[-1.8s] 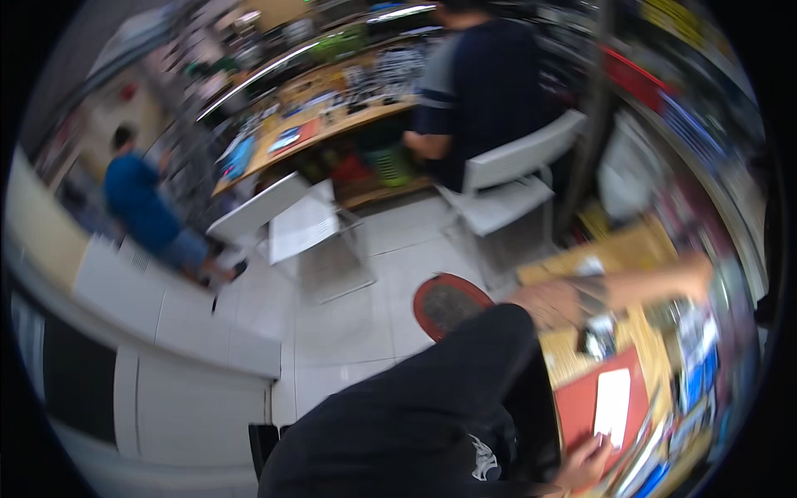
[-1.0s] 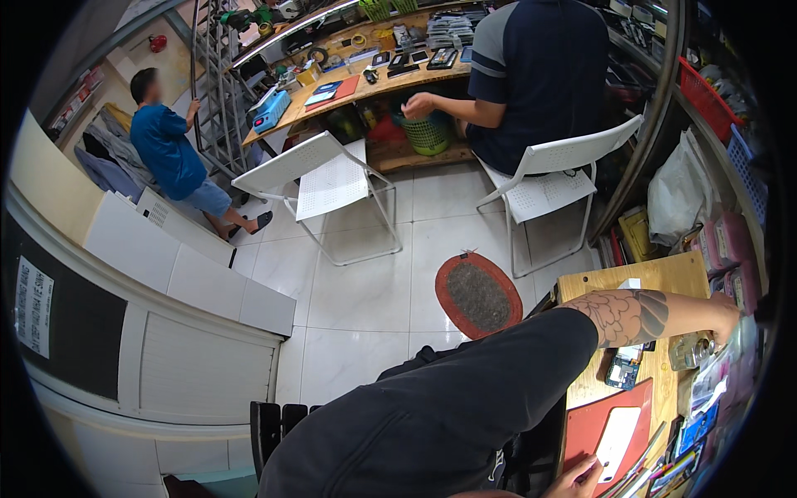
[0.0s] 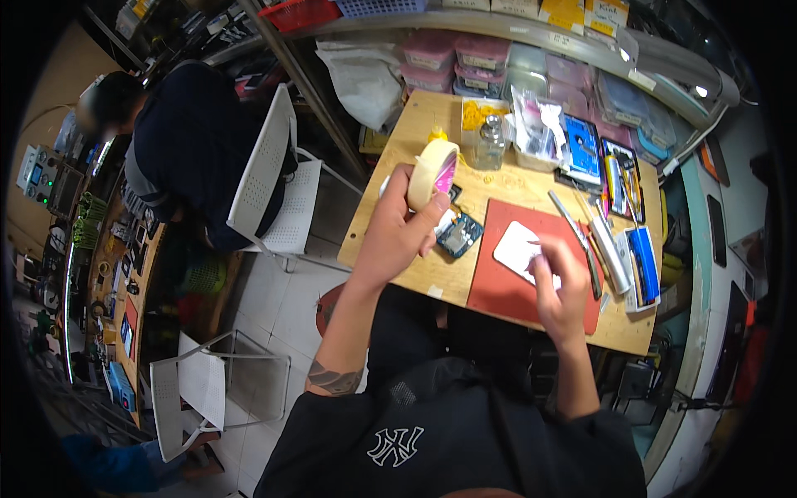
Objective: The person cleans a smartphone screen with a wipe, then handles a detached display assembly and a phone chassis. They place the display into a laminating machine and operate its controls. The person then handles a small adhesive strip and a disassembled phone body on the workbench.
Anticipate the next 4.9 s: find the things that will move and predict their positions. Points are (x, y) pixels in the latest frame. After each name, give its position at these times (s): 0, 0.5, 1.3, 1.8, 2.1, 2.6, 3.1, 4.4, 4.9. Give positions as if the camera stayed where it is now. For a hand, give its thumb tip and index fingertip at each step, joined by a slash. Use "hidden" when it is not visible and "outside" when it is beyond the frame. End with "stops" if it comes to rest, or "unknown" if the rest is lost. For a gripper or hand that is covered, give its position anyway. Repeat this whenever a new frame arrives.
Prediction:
roll of masking tape: (432, 176) (479, 253) (490, 273) (478, 250) (487, 261) (467, 103) (484, 101) stops
small strip of masking tape: hidden hidden hidden hidden hidden (545, 284) (545, 241) hidden hidden
left hand: (447, 193)/(438, 181) (487, 278)/(487, 268) (507, 293)/(509, 285) (487, 267)/(483, 271) (488, 280)/(492, 289) (469, 133)/(461, 135) (489, 105)/(481, 99) (465, 225)/(463, 219) (459, 221)/(459, 218)
right hand: (534, 261)/(531, 243) (502, 252)/(506, 247) (529, 277)/(541, 274) (503, 252)/(506, 242) (510, 276)/(510, 279) (545, 290)/(551, 272) (543, 242)/(545, 235) (497, 181)/(505, 177) (493, 84)/(494, 80)

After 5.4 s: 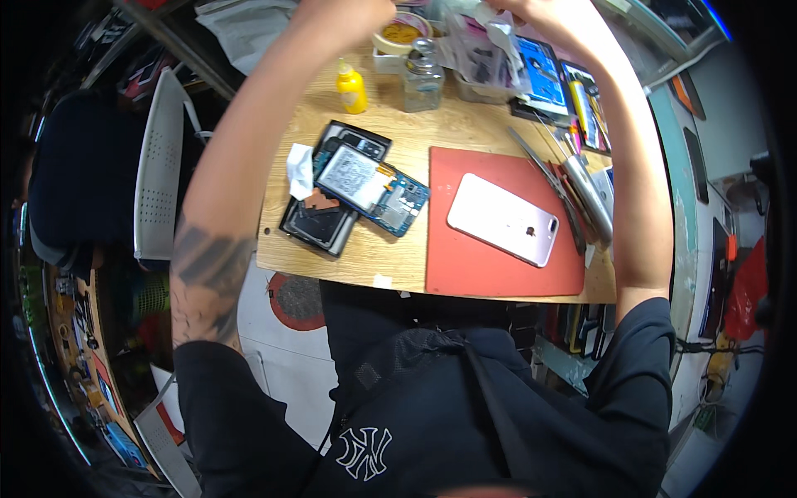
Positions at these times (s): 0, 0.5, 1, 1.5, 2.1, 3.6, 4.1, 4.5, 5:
pale pink iPhone: (502, 219) (502, 219) (499, 219) (506, 230) (505, 229) (500, 224) (516, 207) stops
opened phone body with blue circuit board: (372, 189) (372, 189) (372, 189) (372, 189) (372, 189) (372, 190) (393, 188) (481, 282) (476, 277)
small strip of masking tape: hidden (554, 178) (525, 174) (533, 208) (543, 185) (530, 195) (551, 192) (523, 256) (498, 281)
left hand: outside (442, 81)/(444, 61) (481, 206)/(497, 154) (458, 157)/(463, 143) (368, 233)/(380, 214) (360, 229)/(383, 152) (384, 225)/(402, 152) (469, 315)/(493, 233) (493, 279)/(496, 264)
right hand: outside (568, 193)/(570, 159) (503, 255)/(536, 184) (526, 248)/(563, 213) (538, 251)/(562, 218) (509, 262)/(551, 204) (553, 229)/(575, 199) (544, 277)/(547, 254) (520, 290)/(525, 258)

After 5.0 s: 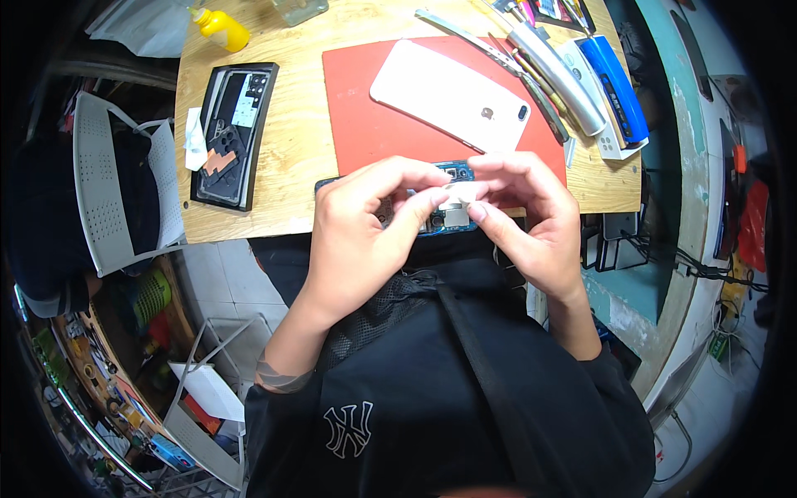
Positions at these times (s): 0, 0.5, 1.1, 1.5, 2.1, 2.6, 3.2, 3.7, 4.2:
opened phone body with blue circuit board: (405, 199) (405, 199) (371, 207) (438, 210) (416, 204) (416, 203) (413, 200) (405, 207) (405, 207)
small strip of masking tape: (460, 194) (459, 188) hidden hidden hidden hidden hidden (418, 213) (418, 213)
left hand: (433, 197)/(434, 178) (440, 185)/(435, 177) (452, 187)/(450, 169) (439, 171)/(436, 167) (411, 175)/(411, 165) (395, 173)/(396, 167) (385, 174)/(384, 168) (221, 133)/(219, 135) (149, 163)/(135, 149)
right hand: (474, 208)/(473, 164) (510, 178)/(511, 162) (486, 190)/(485, 174) (487, 178)/(474, 160) (457, 225)/(458, 175) (439, 237)/(427, 183) (450, 204)/(411, 187) (642, 174)/(638, 159) (537, 35)/(535, 35)

